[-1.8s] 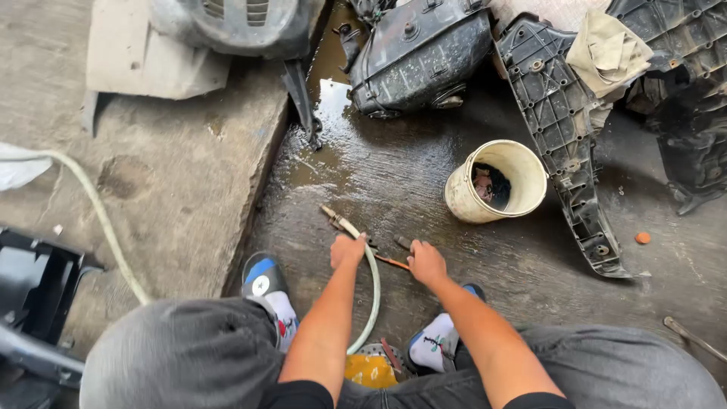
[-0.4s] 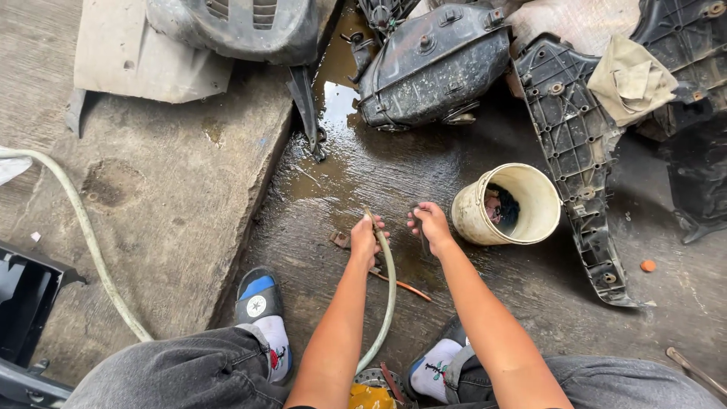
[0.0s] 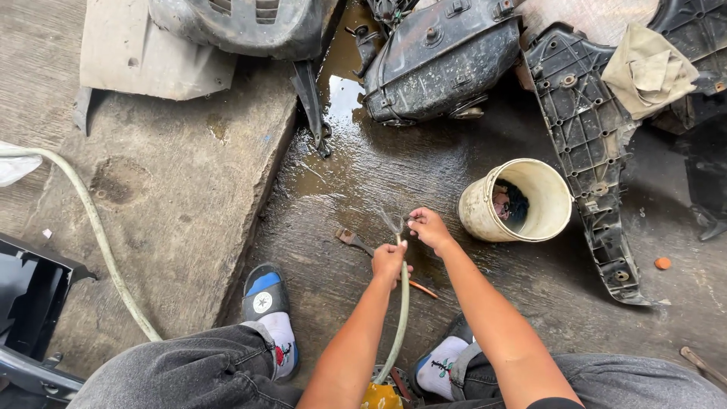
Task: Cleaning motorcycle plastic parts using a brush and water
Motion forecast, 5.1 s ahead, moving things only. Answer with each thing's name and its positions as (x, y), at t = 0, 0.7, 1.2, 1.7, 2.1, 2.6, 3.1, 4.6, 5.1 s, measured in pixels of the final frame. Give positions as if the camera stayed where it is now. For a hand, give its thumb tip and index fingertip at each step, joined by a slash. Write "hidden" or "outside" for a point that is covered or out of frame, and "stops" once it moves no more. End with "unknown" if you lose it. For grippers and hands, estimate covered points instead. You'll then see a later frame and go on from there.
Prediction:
pale green water hose: (112, 270) (110, 274) (117, 296) (132, 295) (112, 296) (118, 278) (150, 277) (360, 341) (309, 304)
orange toothbrush: (418, 286) (418, 286) (418, 286) (418, 286) (418, 286) (461, 263) hidden (539, 251) (539, 251)
dark-handled paintbrush: (357, 242) (357, 242) (357, 242) (387, 251) (460, 262) (493, 248) stops
left hand: (405, 246)/(402, 252) (411, 256)/(403, 262) (379, 257)/(384, 262) (372, 261)/(379, 269) (391, 259)/(395, 263) (398, 262)/(402, 264) (509, 239)/(489, 242) (575, 232)/(581, 242) (578, 232)/(580, 246)
right hand: (409, 224)/(411, 216) (399, 227)/(404, 240) (387, 227)/(392, 245) (379, 257)/(383, 248) (452, 266)/(465, 251) (455, 266)/(463, 262) (509, 240)/(506, 248) (549, 191)/(540, 206) (542, 202)/(550, 204)

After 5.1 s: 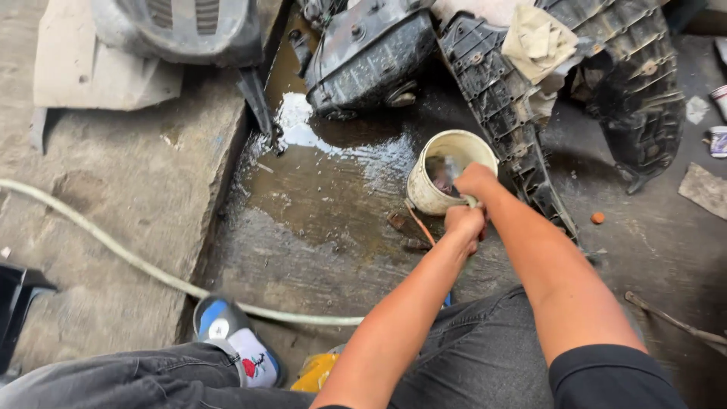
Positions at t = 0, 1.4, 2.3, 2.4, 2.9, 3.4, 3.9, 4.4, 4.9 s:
pale green water hose: (227, 303) (230, 288) (214, 296) (208, 299) (203, 299) (186, 303) (158, 285) stops
gray vented motorcycle panel: (182, 19) (182, 19) (182, 19) (182, 19) (182, 19) (182, 19) (188, 37) (184, 20) outside
left hand: (480, 204)/(485, 216) (457, 213)/(448, 207) (437, 207)/(431, 205) (438, 208)/(429, 204) (384, 244)/(369, 252) (271, 185)/(276, 192) (144, 87)/(128, 105) (168, 71)/(142, 93) (162, 77)/(139, 92)
right hand: (457, 183)/(468, 184) (447, 171)/(450, 172) (444, 175)/(445, 173) (442, 175)/(445, 171) (463, 199)/(462, 185) (452, 162)/(464, 165) (272, 103)/(289, 107) (241, 70)/(266, 89) (247, 77)/(268, 76)

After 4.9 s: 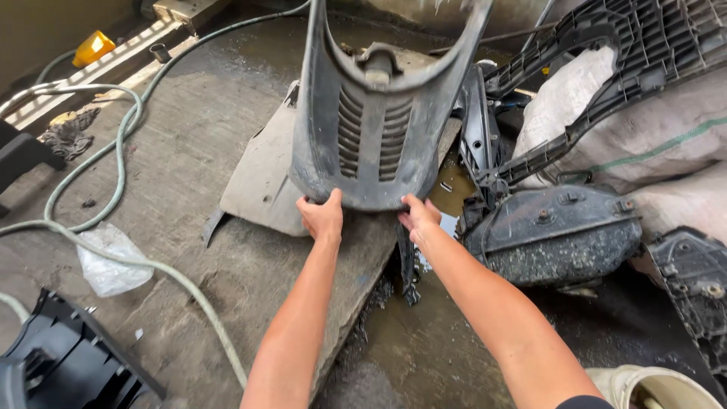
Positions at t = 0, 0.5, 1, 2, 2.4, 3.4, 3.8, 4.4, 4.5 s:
pale green water hose: (216, 324) (216, 324) (216, 324) (216, 324) (216, 324) (216, 324) (216, 324) outside outside
gray vented motorcycle panel: (373, 125) (417, 228) (439, 333) (428, 359) stops
left hand: (338, 191)/(307, 195) (361, 301)/(339, 293) (384, 391)/(358, 382) (361, 365)/(339, 375) (466, 354)/(455, 344) (420, 395)/(422, 361) unknown
right hand: (406, 200)/(422, 200) (442, 321)/(475, 312) outside/(493, 400) (489, 379)/(503, 379) (652, 397)/(650, 386) (628, 405)/(627, 391) (637, 402)/(636, 389) outside/(634, 408) outside/(634, 405)

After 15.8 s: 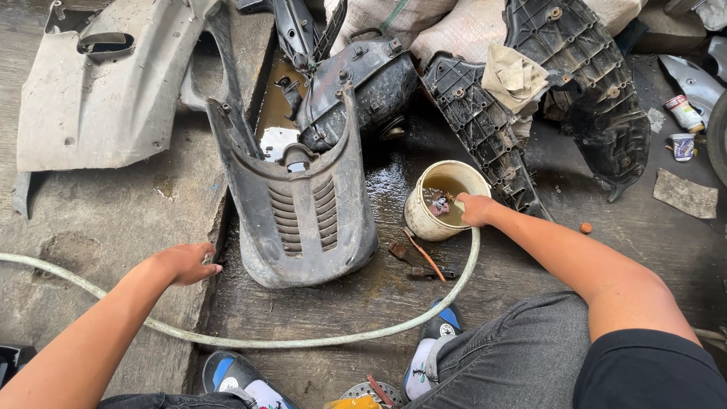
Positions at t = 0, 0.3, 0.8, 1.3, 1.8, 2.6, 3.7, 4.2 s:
pale green water hose: (210, 340) (211, 340) (208, 342) (217, 334) (221, 337) (229, 351) (217, 331) (212, 336)
left hand: (217, 269)/(210, 256) (219, 268)/(212, 254) (220, 266)/(214, 243) (236, 283)/(231, 268) (250, 273)/(244, 260) (271, 254)/(261, 236) (257, 253)/(241, 247) (227, 256)/(225, 251)
right hand: (467, 217)/(459, 201) (467, 216)/(459, 200) (464, 216)/(456, 200) (461, 217)/(454, 201) (454, 217)/(451, 205) (387, 198)/(371, 179) (276, 151)/(258, 136) (274, 180)/(255, 176)

